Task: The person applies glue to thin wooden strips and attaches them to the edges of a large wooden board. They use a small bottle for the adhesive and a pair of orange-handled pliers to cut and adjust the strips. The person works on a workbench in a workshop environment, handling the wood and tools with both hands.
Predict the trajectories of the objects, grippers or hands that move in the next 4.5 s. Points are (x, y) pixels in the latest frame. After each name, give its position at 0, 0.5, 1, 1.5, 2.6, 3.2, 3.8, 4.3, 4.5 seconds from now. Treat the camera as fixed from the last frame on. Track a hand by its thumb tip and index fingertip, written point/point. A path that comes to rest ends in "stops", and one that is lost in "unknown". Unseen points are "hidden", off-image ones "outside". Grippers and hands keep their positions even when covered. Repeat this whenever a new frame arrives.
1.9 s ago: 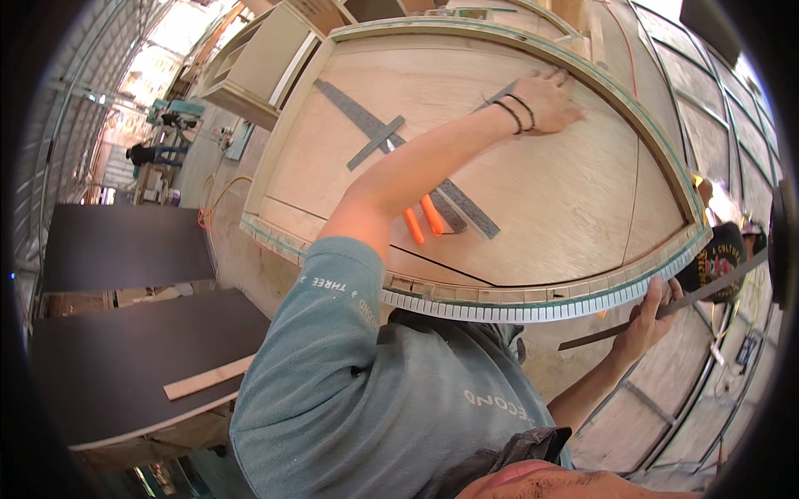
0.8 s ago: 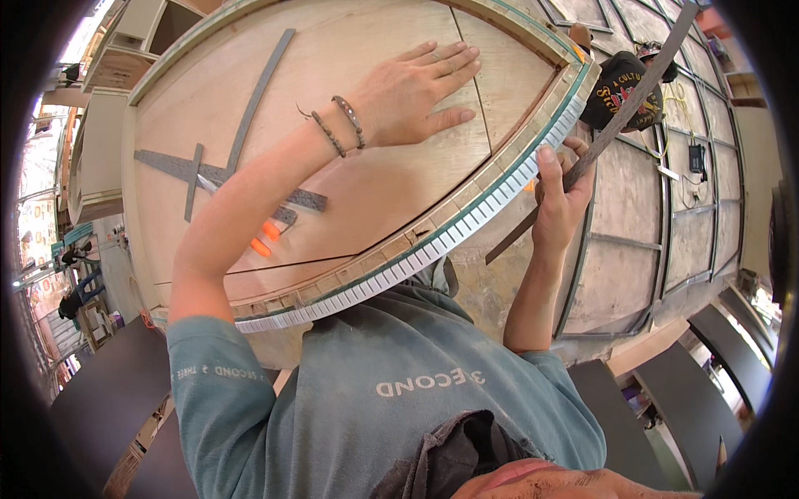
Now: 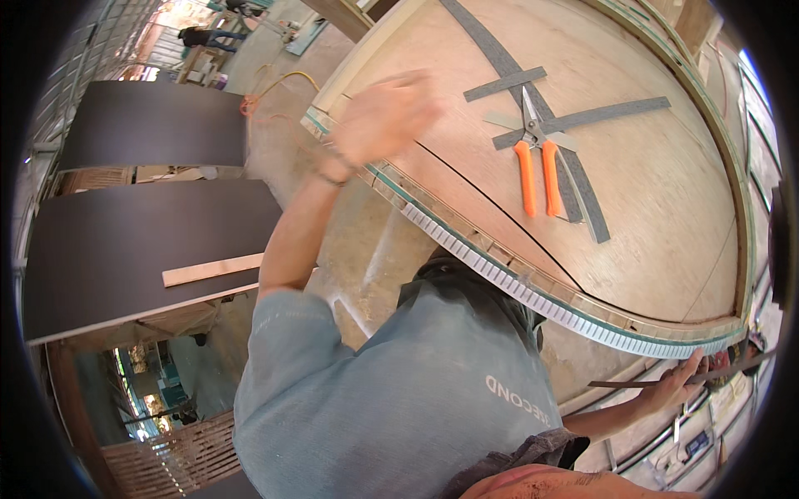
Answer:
orange-handled snips: (536, 152) (536, 152) (536, 152) (536, 152) (600, 151) (616, 153) (632, 156) stops
long thin edging strip: (687, 379) (721, 256) (658, 142) (650, 145) stops
short dark gray strip: (504, 84) (504, 84) (504, 84) (497, 69) hidden hidden hidden hidden hidden
short gray-green strip: (509, 122) (509, 122) (509, 122) (509, 122) (509, 122) (515, 119) (538, 131) (473, 84) (392, 89)
left hand: (445, 111)/(442, 91) (370, 131)/(372, 103) (373, 131)/(373, 108) (373, 128)/(372, 108) (355, 120)/(359, 101) (305, 96)/(315, 81) (318, 93)/(327, 82) (329, 90)/(337, 80) (334, 89)/(342, 78)
right hand: (700, 351)/(701, 353) (699, 275)/(715, 278) (658, 152)/(669, 135) (534, 83)/(536, 77) (587, 148)/(599, 135) (556, 118)/(562, 115) (560, 171)/(564, 146) (489, 105)/(500, 99) (412, 100)/(419, 90)

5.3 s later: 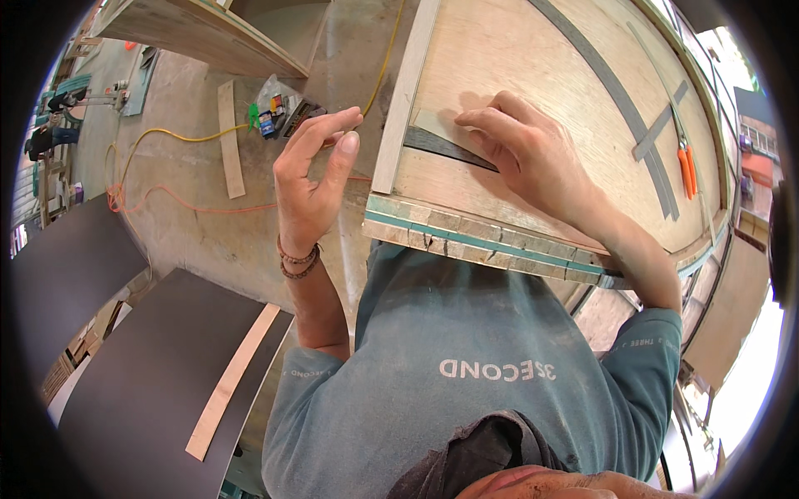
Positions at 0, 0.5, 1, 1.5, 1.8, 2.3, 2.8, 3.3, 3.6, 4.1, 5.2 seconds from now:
short gray-green strip: (452, 135) (447, 140) (445, 148) (481, 163) (481, 163) (481, 163) (481, 163) (451, 151) (450, 148) (475, 157) (472, 158)
medium-length gray strip: (660, 121) (660, 121) (660, 121) (660, 121) (664, 127) (663, 129) (606, 97) (596, 198) (589, 196) (577, 194) (574, 190)
left hand: (354, 136)/(356, 111) (361, 133)/(367, 109) (361, 135)/(365, 110) (437, 213)/(439, 161) (461, 216)/(451, 174) (458, 209)/(446, 174) (423, 185)/(411, 152) (448, 199)/(437, 164) (467, 215)/(451, 168) (470, 220)/(442, 171) (477, 230)/(445, 165)
right hand: (474, 144)/(463, 120) (469, 150)/(474, 139) (466, 156)/(469, 147) (647, 153)/(639, 138) (651, 159)/(643, 138) (663, 128)/(666, 125) (607, 113)/(609, 86) (481, 168)/(466, 141) (471, 170)/(460, 148) (535, 178)/(531, 165) (521, 183)/(523, 172)

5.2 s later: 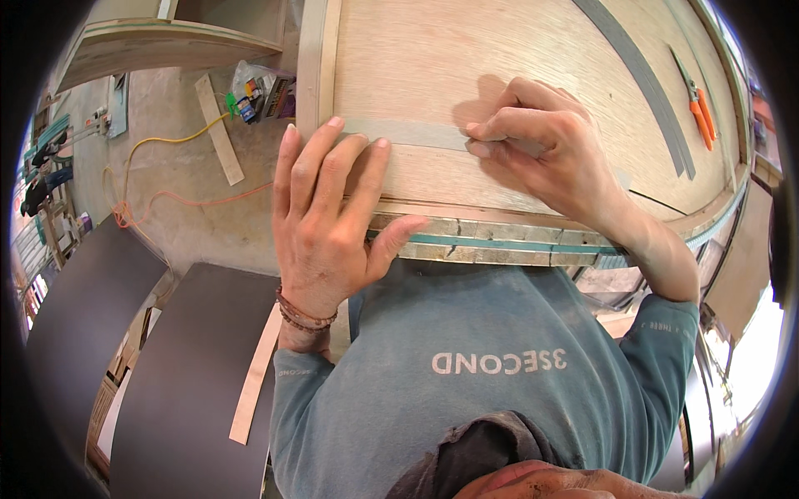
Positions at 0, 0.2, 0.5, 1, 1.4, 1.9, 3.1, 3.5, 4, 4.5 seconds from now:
orange-handled snips: (697, 101) (697, 101) (697, 101) (697, 101) (697, 101) (697, 101) (697, 101) (697, 101) (701, 135) (746, 166)
short gray-green strip: (409, 132) (404, 133) (399, 132) (401, 132) (424, 135) (461, 96) (568, 4) outside outside outside
medium-length gray strip: (547, 152) (541, 152) (539, 149) (545, 158) (683, 74) stops
left hand: (424, 217)/(379, 146) (430, 224)/(374, 147) (428, 224)/(375, 160) (417, 207)/(375, 155) (379, 146)/(384, 112) (388, 122)/(398, 99) (541, 45)/(534, 30) (546, 9)/outside outside/(559, 8) (559, 13)/(562, 24)
right hand: (480, 148)/(480, 136) (487, 149)/(485, 138) (481, 146)/(486, 136) (485, 148)/(489, 131) (486, 149)/(486, 134) (544, 110)/(540, 100) (605, 36)/outside (649, 30)/outside (703, 153)/(706, 136) (736, 155)/(733, 124)

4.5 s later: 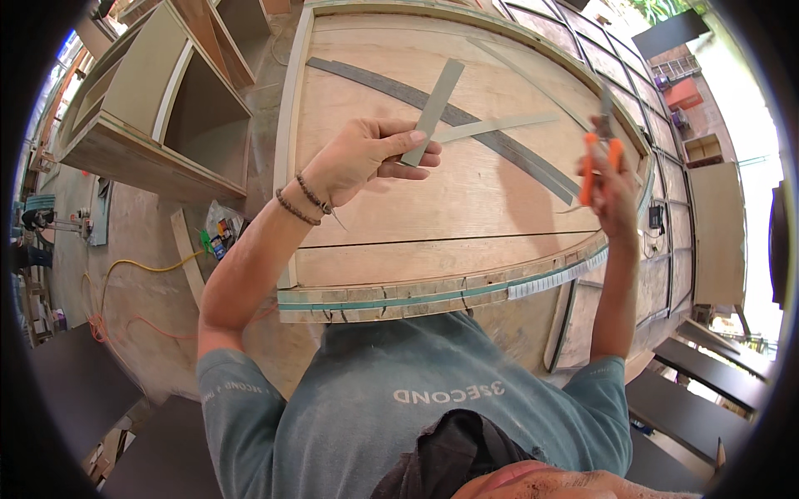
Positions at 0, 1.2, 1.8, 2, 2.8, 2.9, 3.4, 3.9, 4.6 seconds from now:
orange-handled snips: (603, 150) (490, 147) (484, 166) (483, 171) (479, 159) (491, 146) (528, 101) (542, 120) (542, 120)
short gray-green strip: (433, 112) (443, 111) (441, 133) (440, 138) (419, 161) (410, 151) (393, 109) (349, 98) (327, 95)
small gray-green strip offcut: hidden hidden hidden hidden (390, 42) (390, 42) (390, 42) (384, 41) (306, 113)
left hand: (418, 133)/(429, 139) (421, 133)/(436, 134) (425, 151)/(434, 147) (425, 156)/(433, 153) (423, 155)/(428, 156) (416, 144)/(420, 146) (390, 100)/(403, 103) (351, 91)/(358, 91) (315, 101)/(324, 93)
right hand: (596, 151)/(589, 130) (482, 158)/(483, 147) (475, 175)/(478, 174) (475, 179)/(477, 179) (471, 167)/(481, 171) (484, 154)/(495, 154) (513, 91)/(516, 72) (394, 49)/(397, 41) (327, 108)/(336, 101)

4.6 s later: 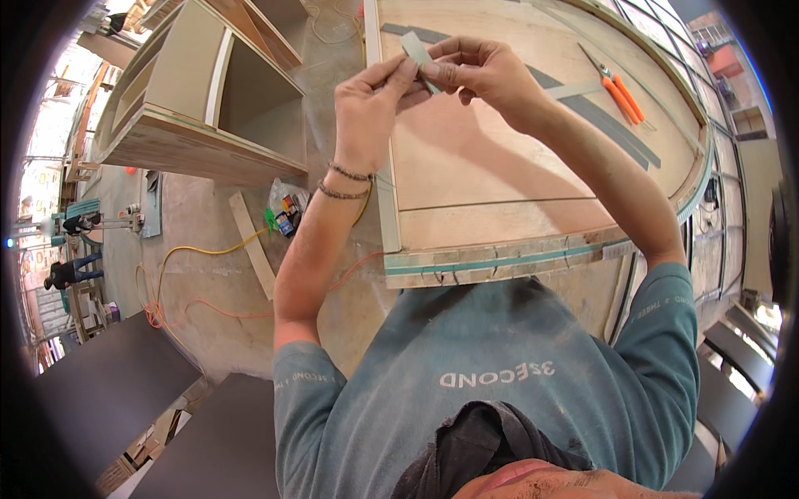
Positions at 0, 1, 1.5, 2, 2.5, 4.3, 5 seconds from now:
short gray-green strip: (418, 57) (445, 73) (468, 65) (460, 62) (486, 115) (376, 281) (340, 230)
small gray-green strip offcut: (424, 69) (451, 75) (511, 76) (514, 78) (552, 142) hidden hidden
large plywood drawer: (524, 94) (524, 94) (524, 94) (524, 94) (524, 94) (455, 131) (394, 190)
left hand: (408, 63)/(412, 56) (440, 73)/(445, 37) (454, 59)/(459, 32) (443, 52)/(436, 27) (456, 94)/(455, 87) (331, 217)/(347, 196) (320, 213)/(349, 226)
right hand: (425, 69)/(427, 64) (461, 89)/(451, 99) (491, 81)/(474, 90) (478, 95)/(475, 80) (511, 134)/(506, 112) (368, 303)/(374, 293) (336, 245)/(347, 232)

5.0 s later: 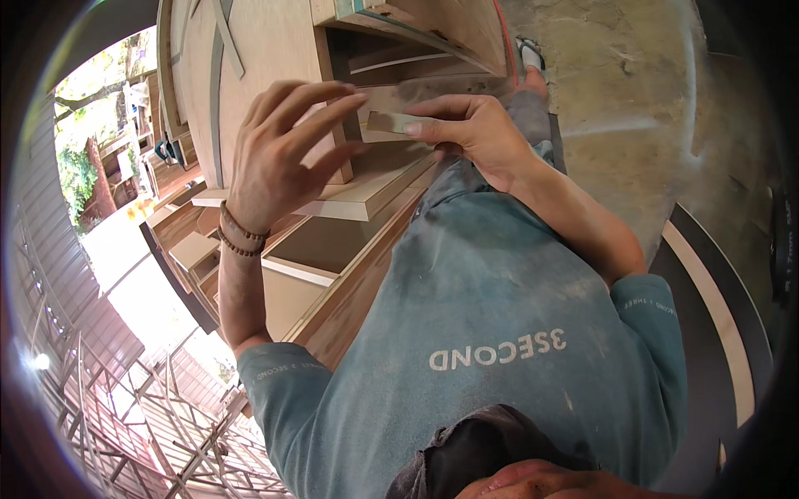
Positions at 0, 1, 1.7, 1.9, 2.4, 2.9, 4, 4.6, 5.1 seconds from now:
short gray-green strip: (395, 124) (362, 134) hidden hidden hidden hidden hidden hidden hidden
large plywood drawer: (256, 62) (256, 62) (256, 62) (256, 62) (256, 62) (256, 62) (256, 62) (229, 64) (239, 53)
left hand: (353, 144)/(359, 100) (326, 135)/(341, 106) (298, 251)/(308, 140) (285, 252)/(294, 147) (282, 243)/(271, 158) (283, 242)/(268, 163) (332, 251)/(331, 136) (350, 198)/(333, 130) (367, 164)/(332, 108)
right hand: (411, 128)/(406, 117) (376, 130)/(374, 130) (304, 139)/(303, 136) (293, 146)/(290, 141) (258, 164)/(265, 153) (251, 167)/(259, 158) (364, 146)/(351, 151) (370, 126)/(383, 142) (426, 109)/(429, 94)

